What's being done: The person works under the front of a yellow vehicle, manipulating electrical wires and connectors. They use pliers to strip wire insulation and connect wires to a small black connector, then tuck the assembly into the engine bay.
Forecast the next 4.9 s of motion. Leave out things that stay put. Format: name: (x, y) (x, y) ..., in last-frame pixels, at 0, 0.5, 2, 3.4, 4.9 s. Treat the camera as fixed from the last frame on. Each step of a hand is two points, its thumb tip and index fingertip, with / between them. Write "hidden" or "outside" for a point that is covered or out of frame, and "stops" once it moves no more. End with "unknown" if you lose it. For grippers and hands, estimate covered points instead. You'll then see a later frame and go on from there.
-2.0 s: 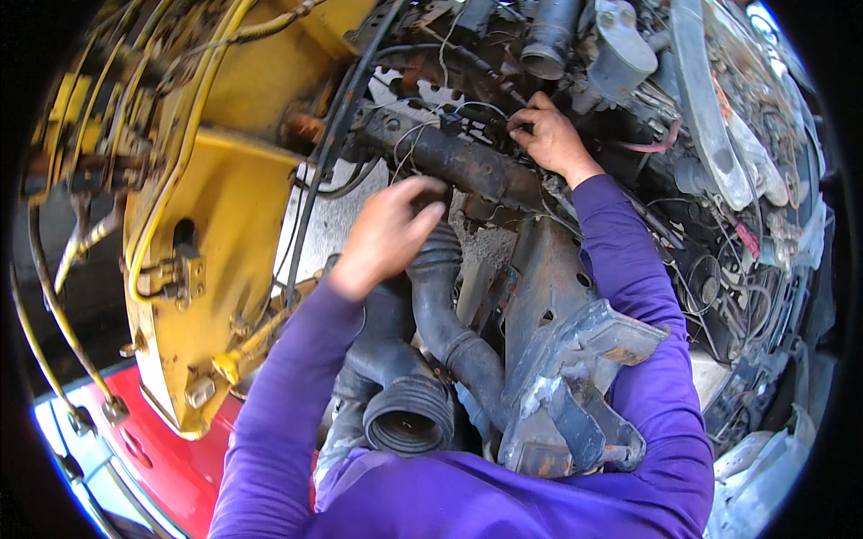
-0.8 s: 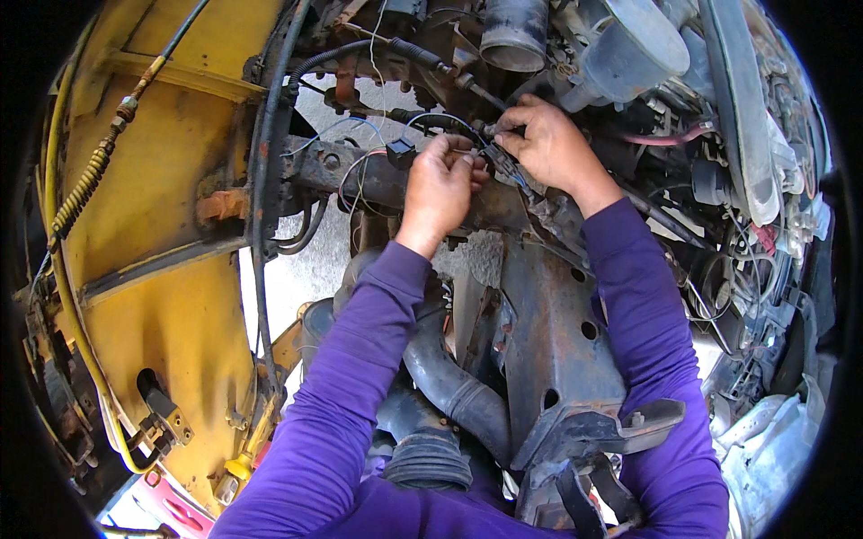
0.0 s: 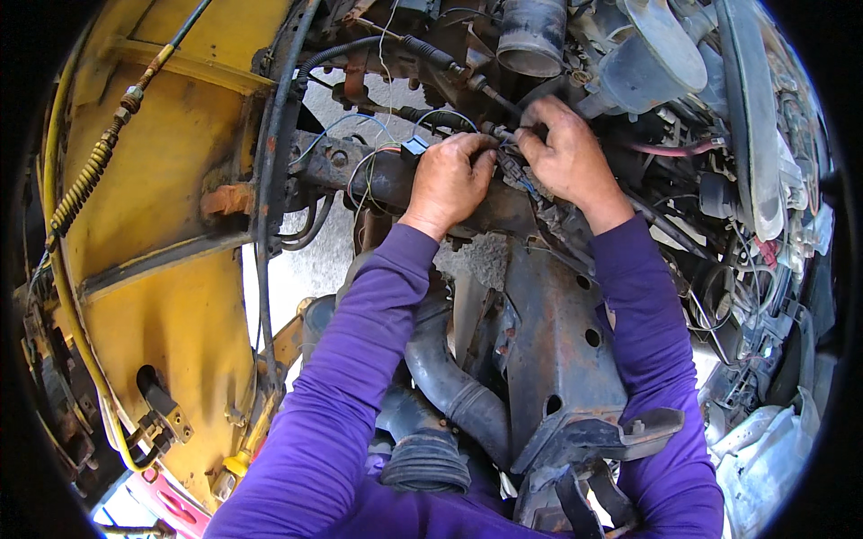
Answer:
left hand: (491, 156)/(491, 145) (483, 158)/(485, 134) (374, 188)/(361, 159) (466, 144)/(484, 136) (465, 99)/(481, 132)
right hand: (522, 137)/(522, 125) (521, 139)/(524, 130) (451, 225)/(445, 206) (524, 158)/(508, 145) (533, 150)/(526, 164)

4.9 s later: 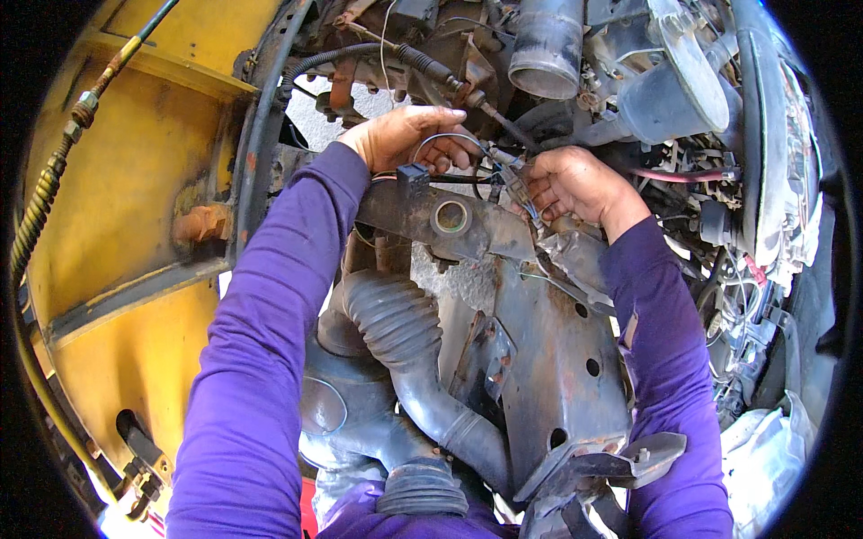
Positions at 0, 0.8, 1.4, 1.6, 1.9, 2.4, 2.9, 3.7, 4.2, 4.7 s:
black relay connector with coloured wires: (413, 178) (414, 185) (477, 264) (489, 273) (501, 270) (479, 249) stops
left hand: (461, 116)/(475, 151) (354, 194)/(353, 161) (411, 271)/(415, 249) (418, 293)/(419, 256) (432, 298)/(435, 255) (411, 267)/(412, 231) (462, 147)/(467, 137) (500, 181)/(495, 183) (507, 182)/(497, 183) (502, 180)/(489, 184)
right hand: (529, 172)/(521, 186) (530, 173)/(528, 182) (529, 177)/(529, 183) (530, 179)/(533, 182) (526, 179)/(527, 181) (517, 157)/(511, 164) (519, 156)/(513, 162) (530, 158)/(526, 165) (536, 163)/(531, 166) (548, 155)/(543, 167)

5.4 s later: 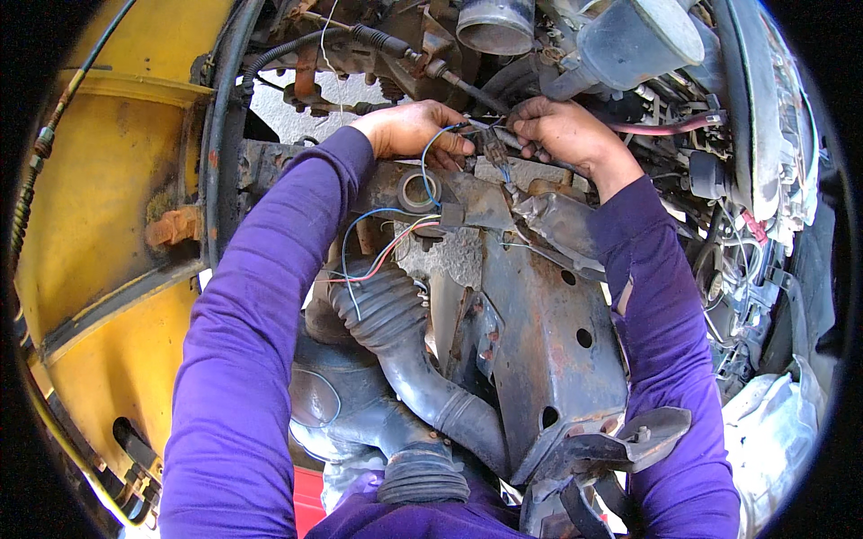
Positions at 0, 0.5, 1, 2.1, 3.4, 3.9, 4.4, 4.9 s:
left hand: (476, 151)/(474, 150) (467, 148)/(471, 138) (467, 139)/(470, 135) (460, 135)/(472, 136) (478, 155)/(479, 144) stops
right hand: (512, 121)/(508, 129) (511, 125)/(508, 128) (511, 125)/(509, 128) (491, 153)/(495, 159) (495, 149)/(495, 152) (509, 155)/(494, 138) (509, 156)/(498, 150) (501, 157)/(496, 155)

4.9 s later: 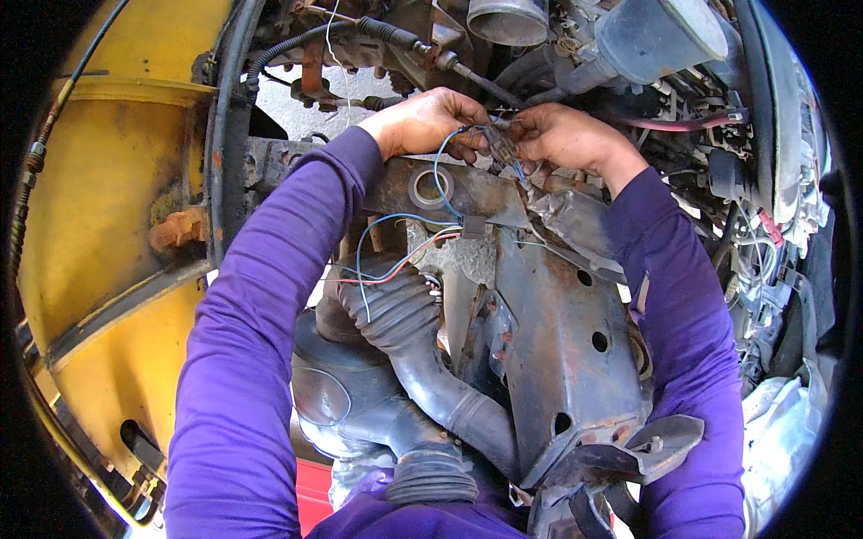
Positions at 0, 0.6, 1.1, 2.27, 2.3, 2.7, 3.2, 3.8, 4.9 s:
left hand: (488, 145)/(489, 141) (484, 145)/(487, 144) (477, 162)/(493, 129) (481, 125)/(497, 133) (480, 124)/(495, 131) (472, 152)/(473, 135) (482, 128)/(479, 132) (489, 136)/(483, 143) (466, 156)/(483, 136)
right hand: (514, 152)/(510, 150) (521, 151)/(516, 146) (517, 146)/(511, 140) (512, 147)/(509, 145) (509, 145)/(508, 145) (499, 151)/(511, 149) (505, 163)/(511, 171) stops

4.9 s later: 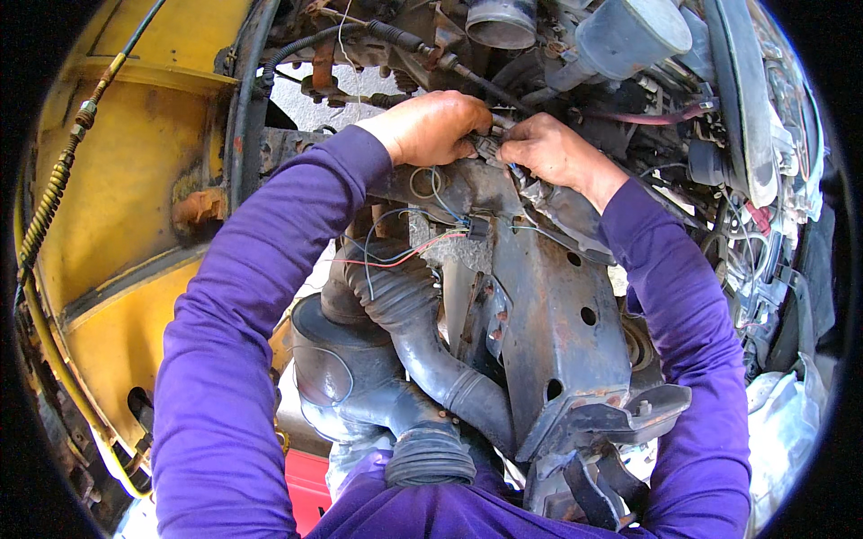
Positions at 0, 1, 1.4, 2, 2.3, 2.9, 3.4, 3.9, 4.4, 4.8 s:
black relay connector with coloured wires: (477, 228) (477, 228) (460, 254) (459, 225) (457, 225) (461, 225) (463, 229) (461, 228) (475, 214) (488, 201)
left hand: (466, 149)/(482, 130) (462, 154)/(479, 133) (465, 138)/(464, 113) (447, 112)/(455, 94) (449, 121)/(459, 112) (460, 126)/(481, 97) (470, 122)/(461, 119) (468, 112)/(450, 108) (474, 101)/(460, 111) (468, 101)/(454, 113)
right hand: (503, 154)/(511, 163) (500, 160)/(496, 153) (501, 161)/(497, 157) (473, 135)/(469, 121) (489, 133)/(492, 135) (494, 130)/(489, 126) (479, 143)/(494, 137) (470, 189)/(464, 180) (460, 244)/(461, 237) (503, 211)/(481, 183)

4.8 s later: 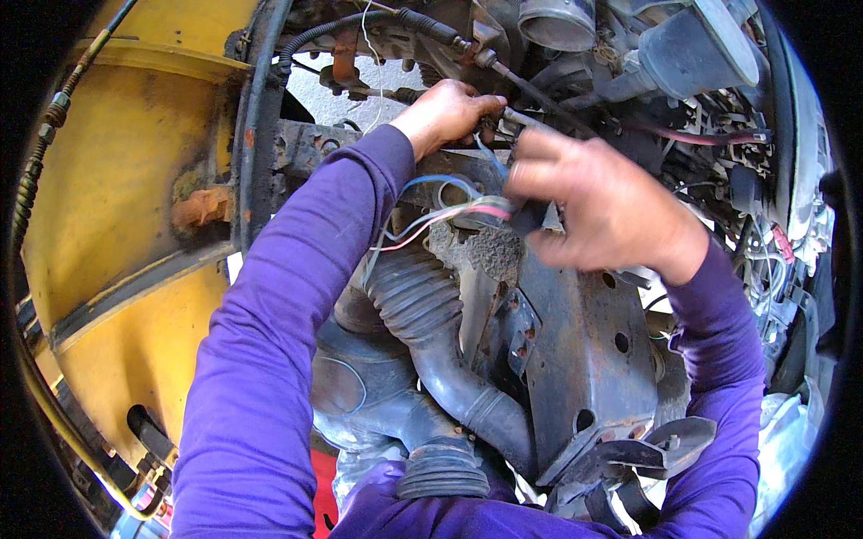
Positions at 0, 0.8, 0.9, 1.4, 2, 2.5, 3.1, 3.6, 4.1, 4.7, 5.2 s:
black relay connector with coloured wires: (527, 216) (461, 38) (426, 33) (411, 33) (405, 37) (432, 39) (393, 47) (389, 60) (429, 78) (458, 92) (441, 90)
left hand: (504, 102)/(486, 113) (474, 89)/(472, 81) (451, 70)/(447, 74) (430, 53)/(429, 65) (442, 43)/(424, 57) (470, 51)/(448, 51) (421, 41)/(423, 41) (420, 61)/(407, 58) (455, 98)/(445, 70) (473, 118)/(463, 83) (469, 109)/(452, 76)
right hand: (545, 228)/(525, 197) (514, 94)/(508, 84) (474, 173)/(468, 153) (490, 285)/(459, 275) (600, 140)/(596, 107) (518, 126)/(508, 90) (517, 115)/(517, 109) (527, 123)/(514, 108) (540, 145)/(536, 138) (551, 148)/(537, 135) (546, 142)/(528, 111)

